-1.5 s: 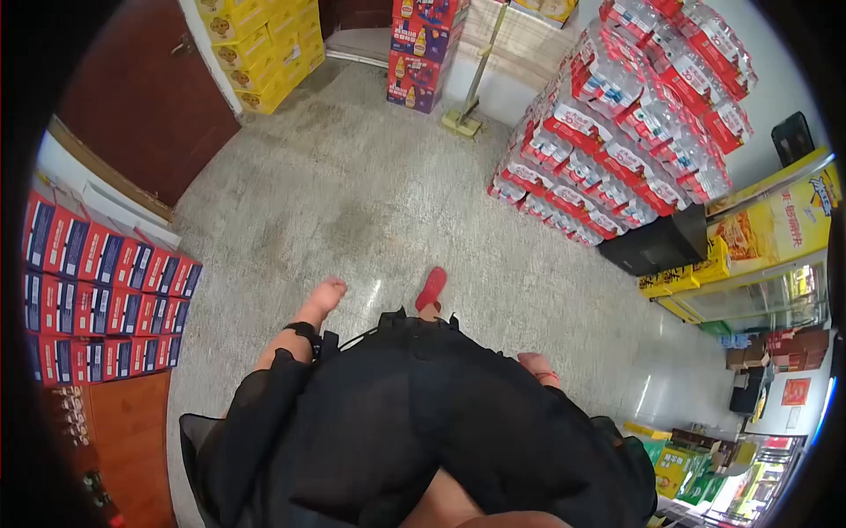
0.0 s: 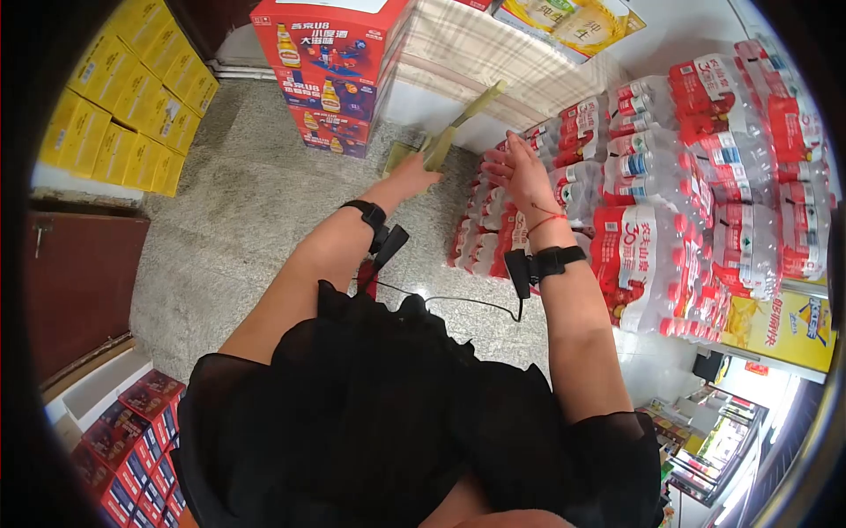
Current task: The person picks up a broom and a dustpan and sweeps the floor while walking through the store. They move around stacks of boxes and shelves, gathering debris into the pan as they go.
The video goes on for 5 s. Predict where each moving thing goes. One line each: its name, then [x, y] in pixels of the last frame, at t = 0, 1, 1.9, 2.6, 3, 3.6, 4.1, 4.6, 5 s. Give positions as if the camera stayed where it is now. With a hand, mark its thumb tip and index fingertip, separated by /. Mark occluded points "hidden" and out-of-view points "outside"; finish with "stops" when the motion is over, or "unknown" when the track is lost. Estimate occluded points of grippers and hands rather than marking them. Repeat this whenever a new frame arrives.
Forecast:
pale green broom: [460, 120] [450, 195] [457, 175] [425, 200] [424, 230] [459, 199] [428, 230] [456, 217] [399, 272]
pale green long-handled dustpan: [407, 161] [396, 152] [356, 218] [378, 219] [386, 226] [391, 224] [380, 233] [352, 264] [334, 285]
left hand: [440, 176]/[424, 159] [425, 198]/[424, 190] [317, 276]/[315, 271] [334, 289]/[331, 278] [339, 284]/[334, 274] [340, 290]/[334, 282] [327, 286]/[324, 281] [304, 310]/[302, 299] [301, 316]/[298, 309]
right hand: [514, 137]/[509, 136] [456, 171]/[454, 175] [489, 211]/[483, 203] [459, 226]/[456, 225] [495, 242]/[480, 233] [484, 232]/[483, 228] [494, 275]/[484, 260] [469, 265]/[469, 266] [443, 326]/[435, 308]

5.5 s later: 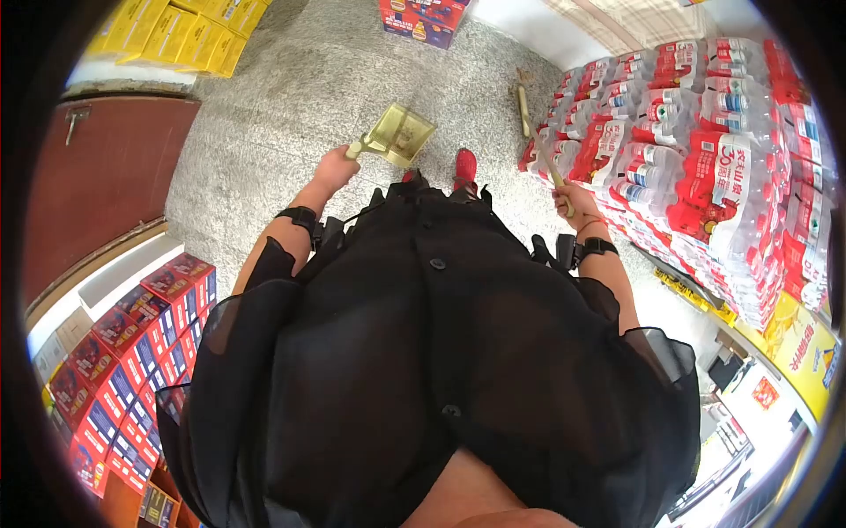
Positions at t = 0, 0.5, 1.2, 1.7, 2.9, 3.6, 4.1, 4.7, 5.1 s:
pale green broom: [537, 143] [459, 144] [438, 72] [407, 91] [345, 43] [260, 65] [255, 9] outside outside
pale green long-handled dustpan: [399, 135] [370, 145] [336, 144] [340, 117] [285, 101] [218, 112] [225, 91] [221, 55] [226, 45]
left hand: [355, 165]/[353, 159] [333, 184]/[329, 175] [316, 173]/[314, 169] [325, 153]/[321, 150] [278, 130]/[276, 130] [217, 152]/[218, 150] [215, 138]/[215, 138] [213, 97]/[213, 99] [217, 84]/[217, 86]
right hand: [556, 189]/[556, 182] [496, 191]/[490, 175] [467, 87]/[467, 88] [451, 93]/[442, 93] [392, 18]/[384, 24] [290, 52]/[293, 51] outside outside outside

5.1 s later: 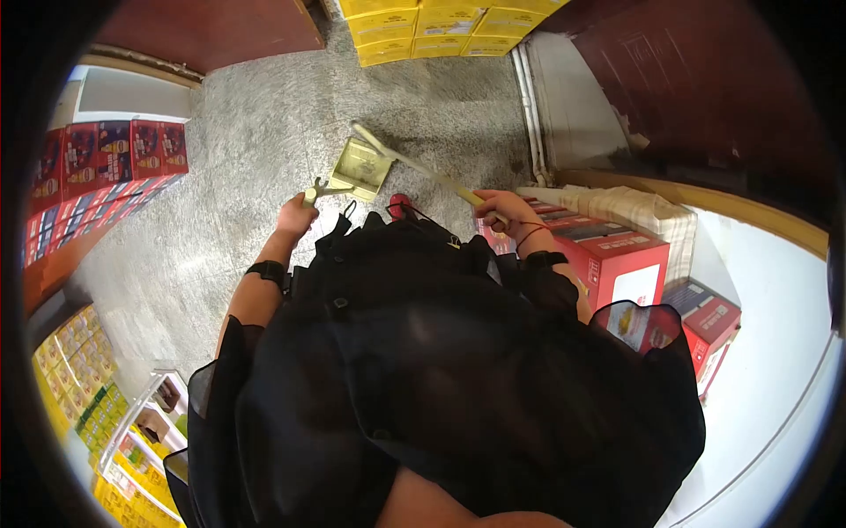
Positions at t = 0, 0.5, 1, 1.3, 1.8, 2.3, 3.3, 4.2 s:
pale green broom: [430, 173] [497, 106] [415, 151] [381, 166] [366, 105] [254, 156] [199, 173] [172, 142]
pale green long-handled dustpan: [362, 168] [339, 172] [334, 181] [320, 184] [274, 181] [217, 180] [192, 200] [160, 174]
left hand: [314, 213]/[314, 202] [303, 228]/[303, 219] [299, 229]/[299, 222] [294, 229]/[291, 222] [255, 225]/[253, 218] [218, 226]/[216, 220] [191, 243]/[188, 237] [161, 211]/[163, 211]
right hand: [480, 211]/[473, 193] [503, 133]/[502, 128] [457, 182]/[448, 172] [447, 180]/[435, 166] [389, 123]/[391, 116] [300, 159]/[307, 141] [224, 162]/[229, 151] [190, 115]/[194, 115]

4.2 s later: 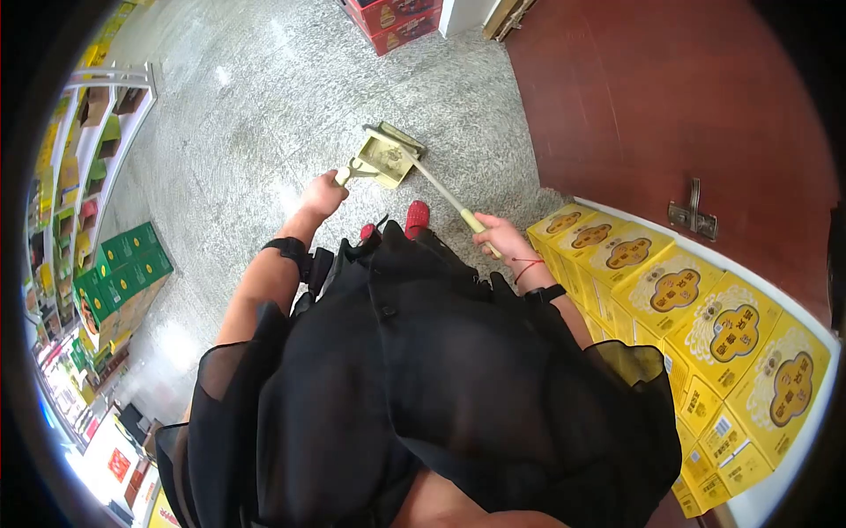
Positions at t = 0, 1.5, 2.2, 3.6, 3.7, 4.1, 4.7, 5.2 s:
pale green broom: [436, 183] [391, 67] [273, 114] [248, 5] [246, 7] [195, 77] [162, 77] [137, 160]
pale green long-handled dustpan: [387, 156] [279, 121] [238, 138] [197, 104] [195, 108] [171, 120] [142, 167] [140, 195]
left hand: [342, 190]/[341, 180] [252, 169]/[252, 162] [219, 186]/[215, 178] [184, 147]/[186, 147] [182, 149]/[184, 148] [163, 154]/[167, 152] [142, 205]/[145, 204] [143, 231]/[146, 231]
right hand: [477, 237]/[473, 215] [417, 97]/[422, 90] [312, 114]/[315, 108] [267, 0]/[268, 2] [261, 6]/[261, 7] [217, 53]/[222, 54] [170, 74]/[173, 73] [141, 141]/[149, 139]

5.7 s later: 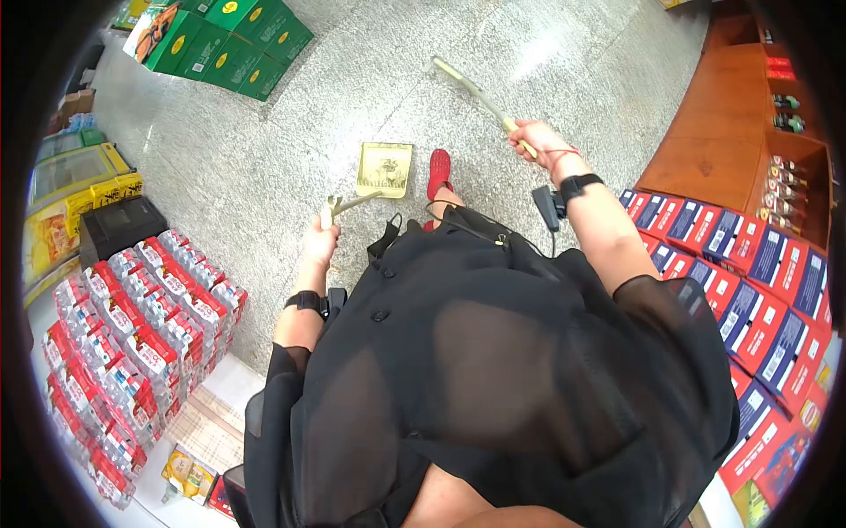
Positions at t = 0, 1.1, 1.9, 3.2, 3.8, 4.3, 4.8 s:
pale green broom: [486, 103] [553, 45] [519, 6] [631, 100] [640, 69] [687, 132] [673, 114]
pale green long-handled dustpan: [385, 170] [404, 54] outside [540, 11] [612, 34] [633, 47] [648, 48]
left hand: [335, 229]/[334, 215] [339, 82]/[340, 78] outside outside outside/[573, 2] [604, 11]/[602, 12] [626, 21]/[624, 21]
right hand: [511, 136]/[508, 130] [572, 86]/[568, 81] [557, 43]/[550, 41] [625, 120]/[625, 129] [644, 99]/[638, 97] [684, 158]/[680, 163] [666, 124]/[663, 127]

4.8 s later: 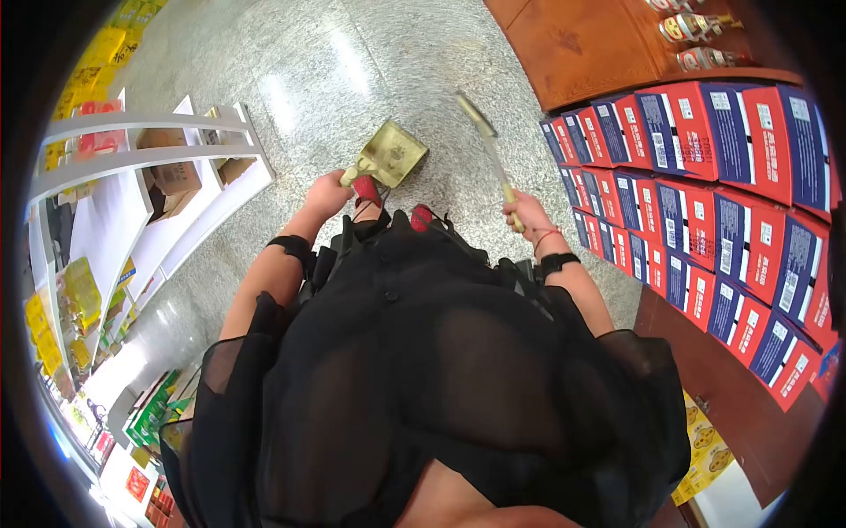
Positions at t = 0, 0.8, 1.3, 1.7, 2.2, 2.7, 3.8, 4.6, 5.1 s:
pale green broom: [496, 161] [467, 75] [306, 93] [290, 30] [297, 61] outside outside outside outside
pale green long-handled dustpan: [393, 154] [319, 101] [271, 110] [256, 107] [274, 79] [332, 21] outside outside outside
left hand: [348, 190]/[346, 182] [268, 143]/[270, 137] [237, 151]/[239, 147] [221, 171]/[221, 169] [235, 141]/[235, 137] [276, 59]/[276, 59] outside outside outside
right hand: [505, 208]/[504, 190] [471, 99]/[474, 98] [337, 110]/[338, 102] [311, 50]/[309, 50] [339, 57]/[333, 61] [486, 20]/[490, 20] outside outside outside

